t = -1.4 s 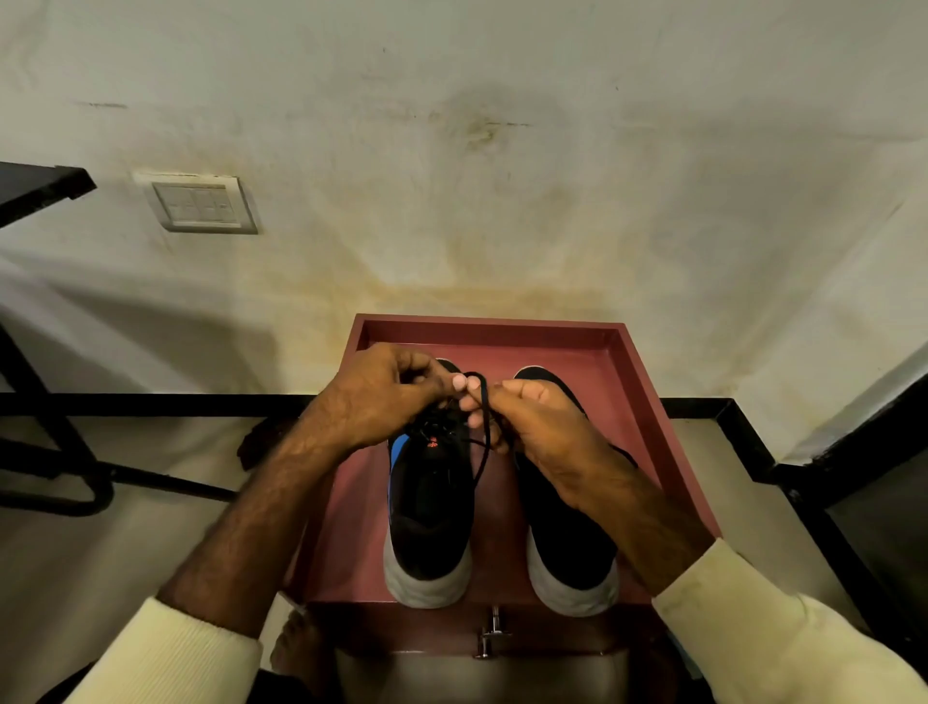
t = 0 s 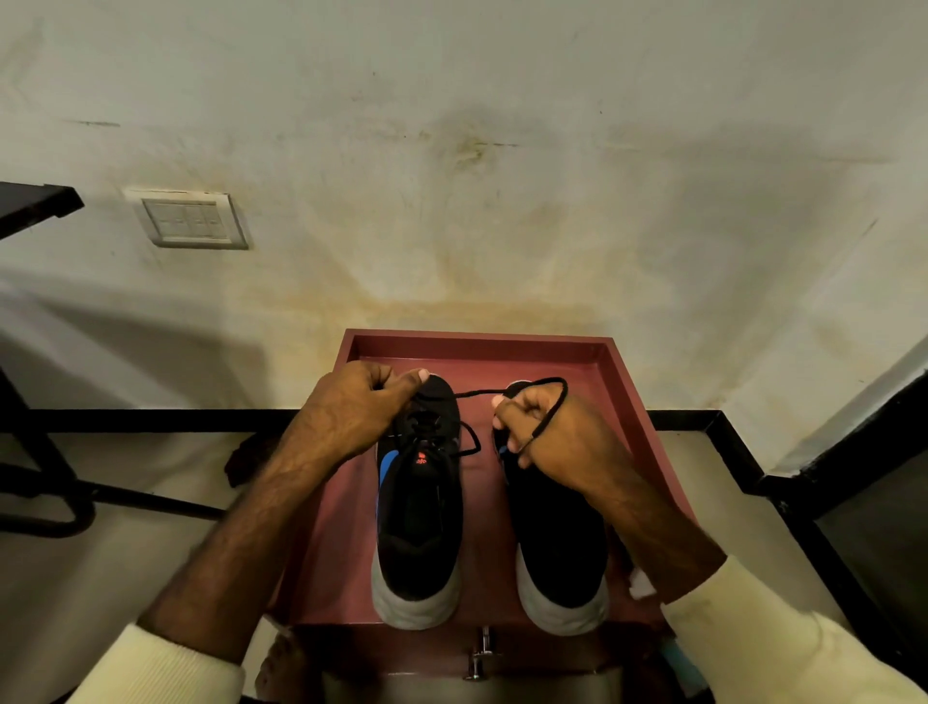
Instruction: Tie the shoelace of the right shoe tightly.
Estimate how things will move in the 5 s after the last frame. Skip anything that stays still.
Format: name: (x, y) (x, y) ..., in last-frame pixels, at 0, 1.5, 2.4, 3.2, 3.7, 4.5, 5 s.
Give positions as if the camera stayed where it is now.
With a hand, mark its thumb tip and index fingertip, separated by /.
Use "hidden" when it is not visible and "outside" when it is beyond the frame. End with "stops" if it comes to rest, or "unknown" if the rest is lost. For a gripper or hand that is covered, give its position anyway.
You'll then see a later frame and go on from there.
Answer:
black shoelace: (439, 421) (441, 432) (431, 445) (422, 434) stops
left hand: (423, 364)/(397, 404) (377, 410)/(347, 433) (402, 437)/(395, 451) (393, 402)/(395, 392) (381, 403)/(377, 393) (408, 399)/(419, 397) (425, 455)/(389, 440)
right hand: (491, 396)/(495, 430) (533, 363)/(502, 416) (602, 348)/(596, 424) (446, 411)/(443, 401) (465, 404)/(467, 388) (436, 410)/(442, 396) (443, 429)/(457, 401)

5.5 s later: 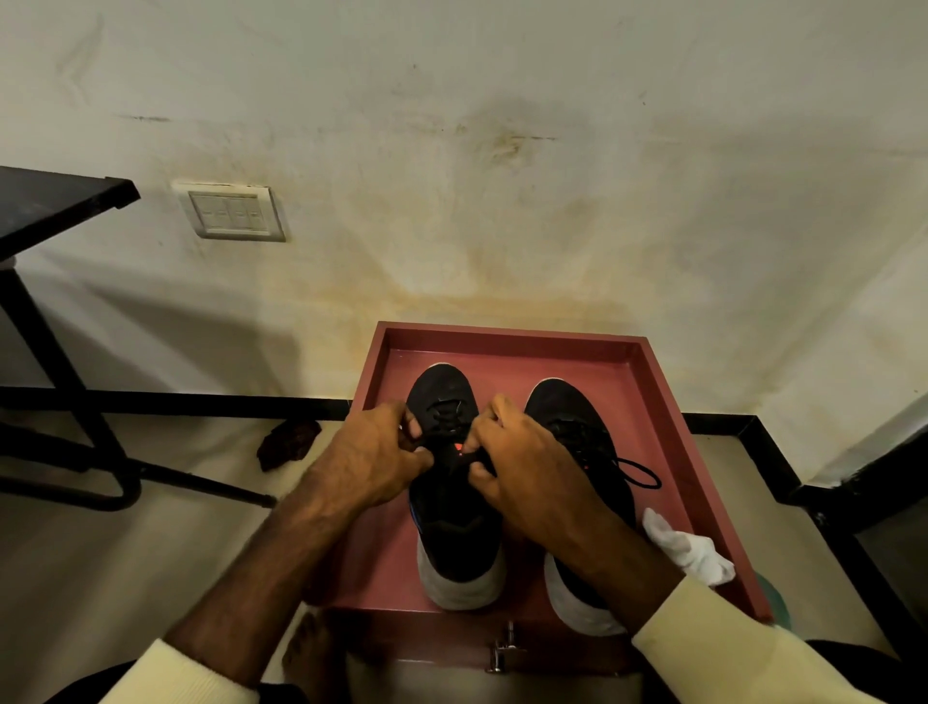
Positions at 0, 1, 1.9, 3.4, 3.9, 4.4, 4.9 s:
left hand: (423, 453)/(416, 437) (441, 423)/(438, 432) (354, 346)/(344, 350) (459, 456)/(419, 449) (445, 437)/(422, 444) (442, 440)/(429, 440) (441, 453)/(433, 426)
right hand: (473, 461)/(472, 448) (473, 432)/(487, 445) (605, 309)/(545, 322) (486, 423)/(472, 419) (449, 446)/(450, 443) (466, 427)/(463, 423) (438, 459)/(450, 447)

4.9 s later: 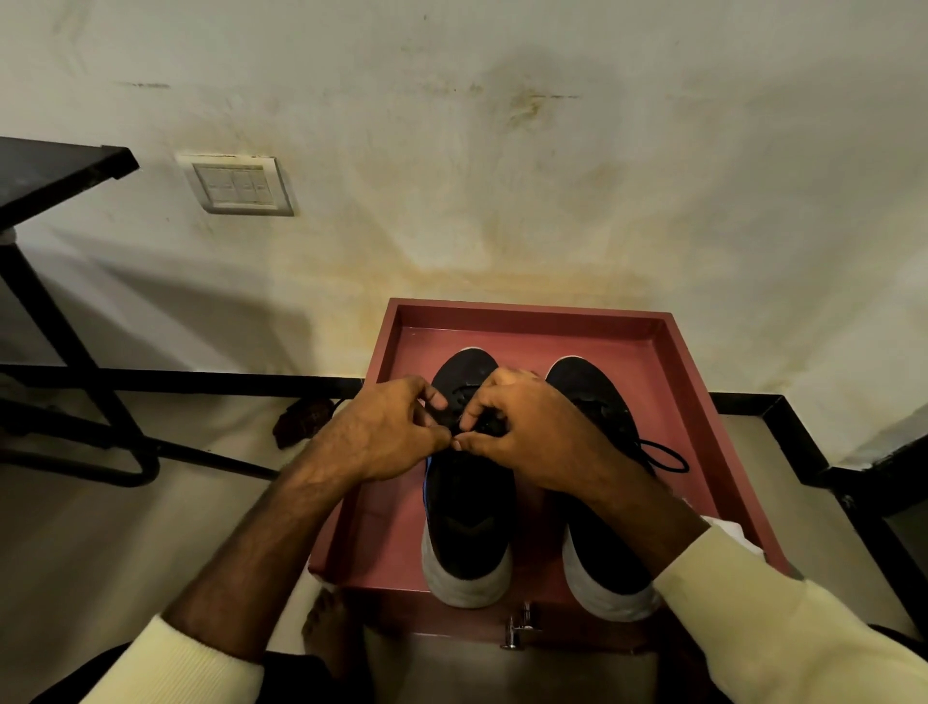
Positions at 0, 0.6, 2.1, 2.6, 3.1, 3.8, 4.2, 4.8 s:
black sneaker with blue logo: (468, 480) (449, 488) (469, 485) (475, 486) (480, 486) stops
black shoelace: (455, 418) (460, 426) (472, 420) (479, 423) stops
left hand: (455, 433)/(447, 406) (448, 428)/(437, 406) (446, 443)/(455, 421) (463, 448)/(463, 421) (471, 449)/(455, 441) (430, 415)/(413, 438) (414, 453)/(403, 464) (457, 436)/(454, 445)
right hand: (453, 440)/(465, 427) (479, 428)/(501, 430) (496, 421)/(518, 439) (501, 430)/(503, 434) (496, 420)/(503, 423) (520, 462)/(510, 435) (514, 462)/(503, 437) (511, 461)/(497, 432)

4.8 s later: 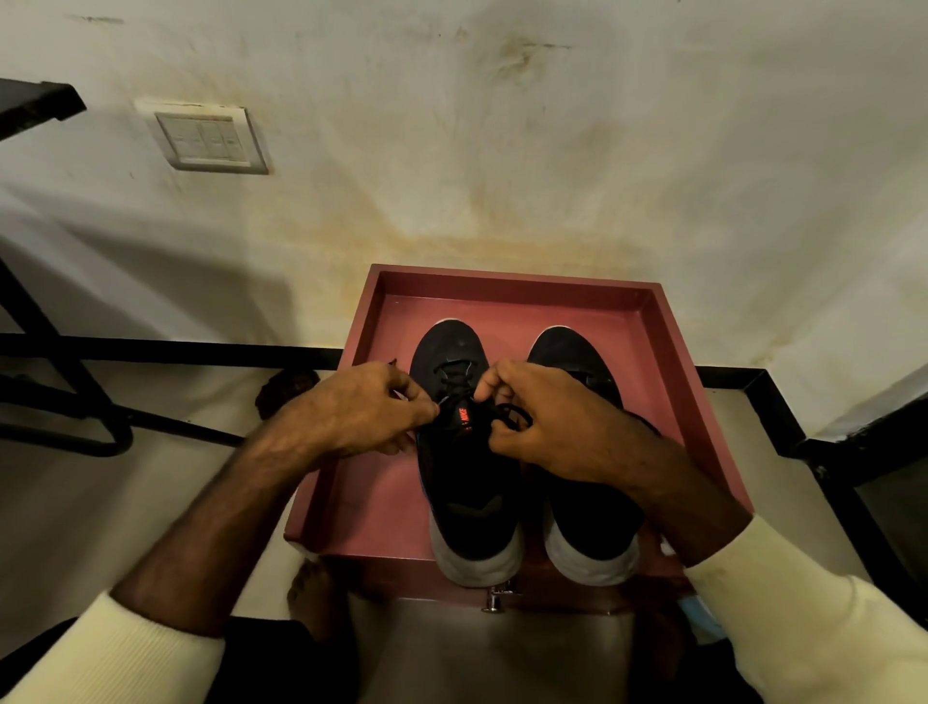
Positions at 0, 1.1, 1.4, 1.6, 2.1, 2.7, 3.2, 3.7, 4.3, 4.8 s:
black sneaker with blue logo: (467, 456) (457, 454) (456, 455) (453, 456) (445, 464) (444, 467) (439, 472) (455, 463) (463, 462) (463, 462)
left hand: (437, 404)/(434, 413) (415, 412)/(435, 404) (420, 412)/(439, 398) (415, 411)/(436, 400) (409, 409)/(433, 404) (408, 414)/(432, 409) (427, 414)/(435, 409) (416, 411)/(405, 436) (419, 360)/(391, 381) (412, 427)/(409, 437)
right hand: (492, 429)/(478, 400) (472, 392)/(466, 391) (466, 388)/(460, 389) (467, 394)/(458, 392) (467, 402)/(461, 397) (474, 399)/(475, 402) (480, 444)/(476, 417) (544, 377)/(531, 380) (564, 350)/(560, 347) (522, 392)/(520, 399)

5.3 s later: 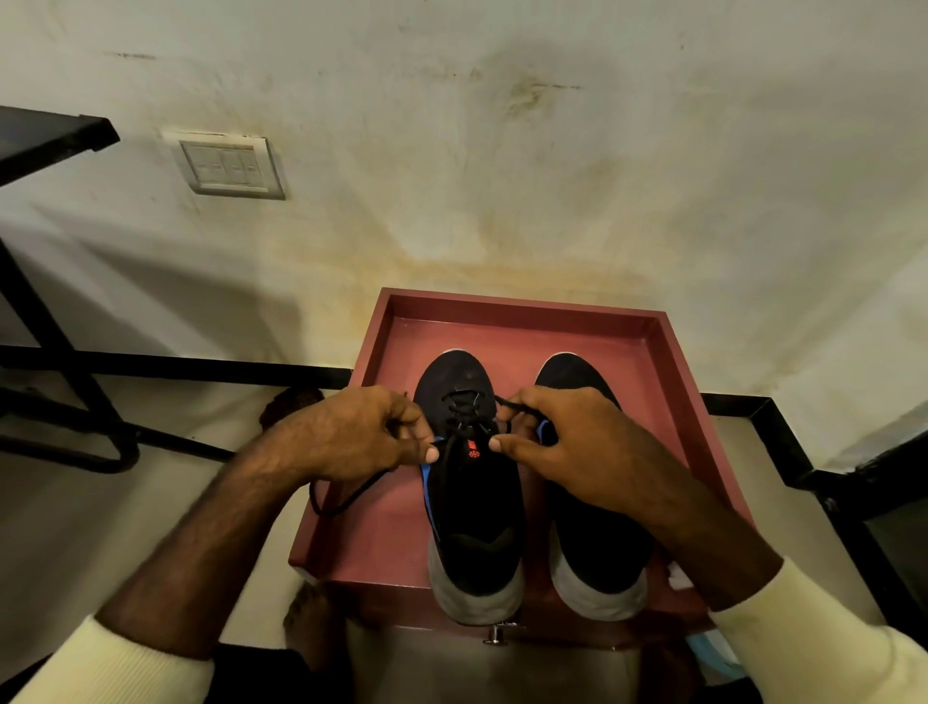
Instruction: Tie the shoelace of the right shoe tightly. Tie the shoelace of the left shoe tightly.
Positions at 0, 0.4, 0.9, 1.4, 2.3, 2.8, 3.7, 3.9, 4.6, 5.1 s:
black shoelace: (467, 421) (468, 422) (466, 422) (467, 420) (463, 414) (471, 407) (447, 398) stops
crumpled white tissue: (679, 576) (679, 576) (679, 576) (679, 576) (679, 576) (638, 477) (594, 368) (494, 359) (492, 377) (481, 374)
left hand: (441, 453)/(430, 456) (449, 449)/(450, 450) (443, 436)/(438, 452) (447, 378)/(431, 406) (454, 403)/(444, 396) (477, 379)/(483, 341) (456, 478)/(495, 411) (460, 474)/(497, 412) (466, 459)/(487, 414) (475, 457)/(489, 404)
right hand: (494, 441)/(499, 420) (489, 450)/(502, 449) (493, 449)/(495, 439) (528, 356)/(535, 391) (480, 408)/(487, 401) (482, 392)/(475, 384) (598, 357)/(591, 339) (500, 367)/(480, 349) (506, 399)/(487, 396) (500, 384)/(482, 378)

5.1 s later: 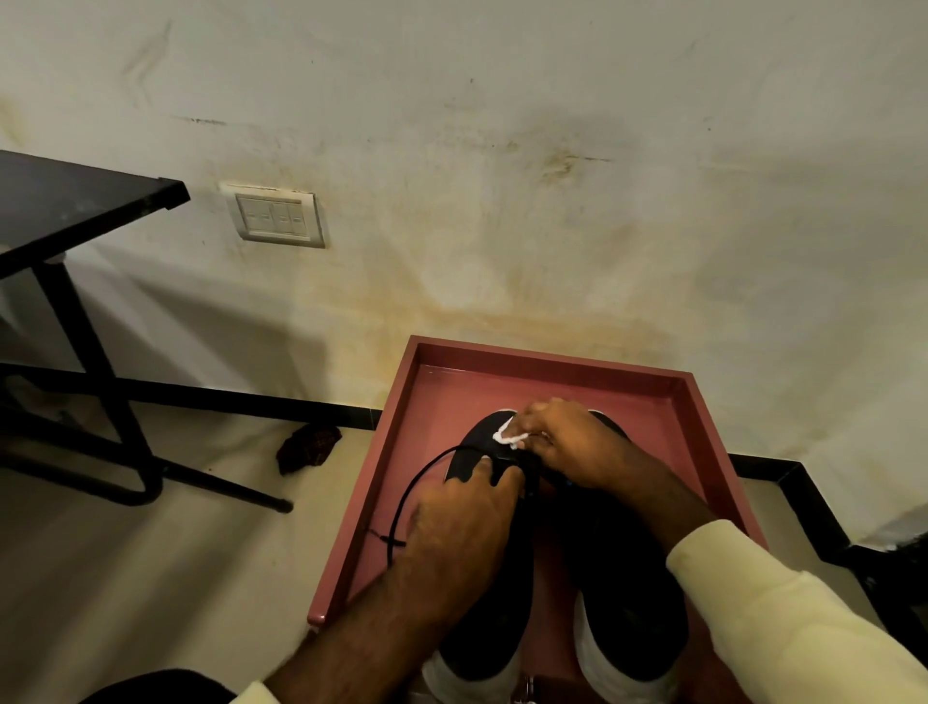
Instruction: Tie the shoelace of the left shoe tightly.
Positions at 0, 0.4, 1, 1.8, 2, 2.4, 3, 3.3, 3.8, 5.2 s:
black shoelace: (467, 451) (467, 451) (467, 451) (489, 491) (490, 485) (488, 466) (503, 480) (507, 478) (509, 476) (486, 498)
crumpled white tissue: (512, 434) (541, 426) (524, 428) (718, 627) (725, 671) (725, 671) (725, 671) (725, 671) (725, 671) hidden
left hand: (500, 517)/(515, 462) (503, 513)/(512, 466) (507, 513)/(518, 465) (479, 520)/(478, 496) (473, 482)/(480, 474) (490, 441)/(493, 431) (485, 386)/(480, 351) (514, 385)/(517, 351) (490, 368)/(493, 342) (481, 510)/(468, 530)
right hand: (525, 440)/(507, 433) (549, 424)/(530, 418) (540, 438)/(509, 434) (706, 546)/(706, 542) (680, 475)/(655, 445) (498, 470)/(492, 455) (591, 399)/(577, 400) (589, 387)/(564, 378) (580, 394)/(585, 380) (506, 495)/(500, 488)

